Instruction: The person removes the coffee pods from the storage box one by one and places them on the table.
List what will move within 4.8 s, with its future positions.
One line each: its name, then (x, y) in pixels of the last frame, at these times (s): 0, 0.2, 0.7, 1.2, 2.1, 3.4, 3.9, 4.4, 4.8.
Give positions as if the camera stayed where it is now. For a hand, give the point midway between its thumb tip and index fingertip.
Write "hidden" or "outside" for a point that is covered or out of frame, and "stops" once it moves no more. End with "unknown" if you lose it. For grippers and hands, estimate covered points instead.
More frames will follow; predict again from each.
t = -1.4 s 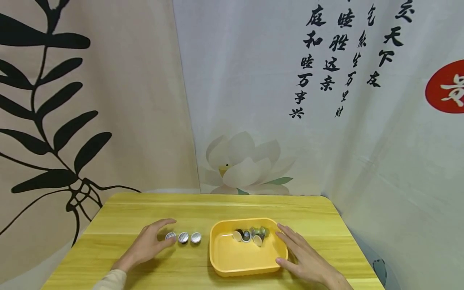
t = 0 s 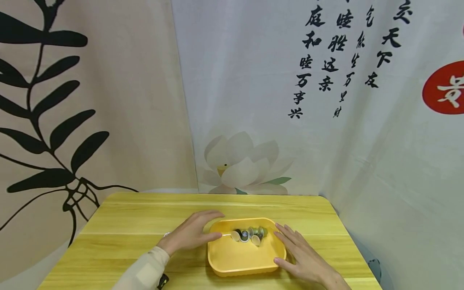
dark brown coffee pod: (236, 235) (236, 235) (236, 235) (236, 235) (234, 243) (226, 237) (213, 229) (190, 223) (175, 223)
left hand: (219, 224) (225, 226) (233, 234) (235, 240) (233, 247) (227, 240) (214, 232) (192, 223) (177, 224)

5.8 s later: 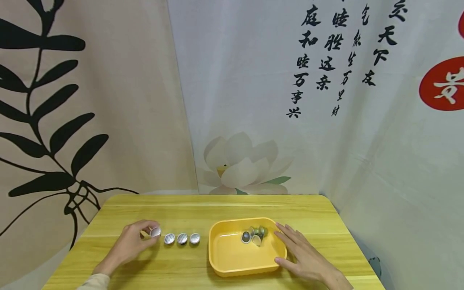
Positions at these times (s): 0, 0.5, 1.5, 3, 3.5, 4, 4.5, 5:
left hand: (155, 233) (156, 238) (158, 240) (164, 227) (181, 224) (208, 229) (229, 236) (239, 235)

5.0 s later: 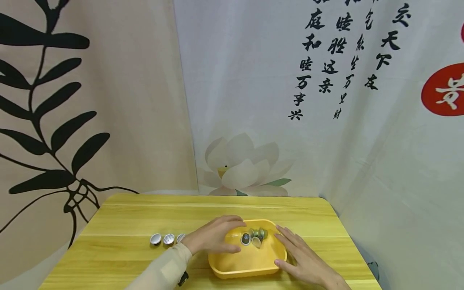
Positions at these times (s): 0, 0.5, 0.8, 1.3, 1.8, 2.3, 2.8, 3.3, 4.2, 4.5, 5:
dark blue coffee pod: (246, 238) (246, 238) (246, 238) (245, 238) (242, 241) (242, 244) (241, 242) (242, 240) (230, 235) (224, 233) (214, 231)
left hand: (239, 236) (242, 238) (245, 240) (244, 244) (238, 247) (237, 248) (237, 244) (241, 240) (228, 237) (223, 234) (214, 231)

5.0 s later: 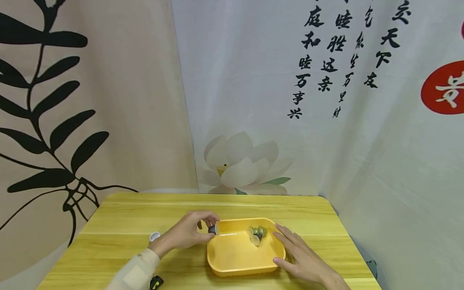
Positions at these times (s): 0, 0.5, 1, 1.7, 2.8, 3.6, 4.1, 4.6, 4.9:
dark blue coffee pod: (212, 230) (206, 231) (196, 237) (191, 246) (190, 249) stops
left hand: (213, 230) (205, 231) (196, 239) (190, 249) (190, 252) (190, 253) (190, 254) (184, 247) (185, 243)

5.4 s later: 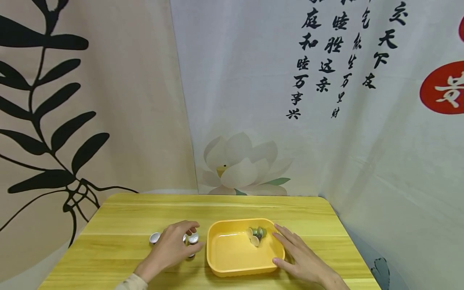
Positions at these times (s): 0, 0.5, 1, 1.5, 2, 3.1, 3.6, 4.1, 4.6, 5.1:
olive green coffee pod: (253, 231) (253, 231) (253, 231) (253, 231) (254, 233) (246, 241) (243, 238) (237, 237) (230, 233) (220, 230)
left hand: (199, 235) (220, 233) (239, 233) (250, 235) (251, 237) (242, 247) (242, 245) (239, 241) (232, 238) (221, 234)

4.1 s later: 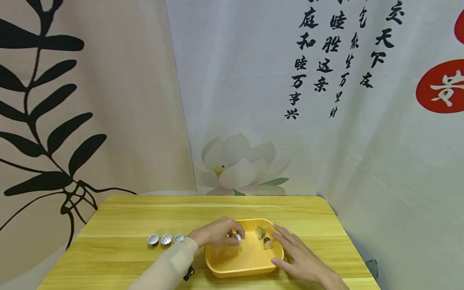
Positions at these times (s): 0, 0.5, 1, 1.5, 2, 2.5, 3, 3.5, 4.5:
olive green coffee pod: (236, 238) (229, 233) (219, 231) (206, 231) (192, 234) (177, 240) (173, 245) (174, 249) (175, 252)
left hand: (238, 241) (231, 239) (220, 235) (207, 235) (194, 237) (179, 241) (175, 245) (175, 252) (176, 255)

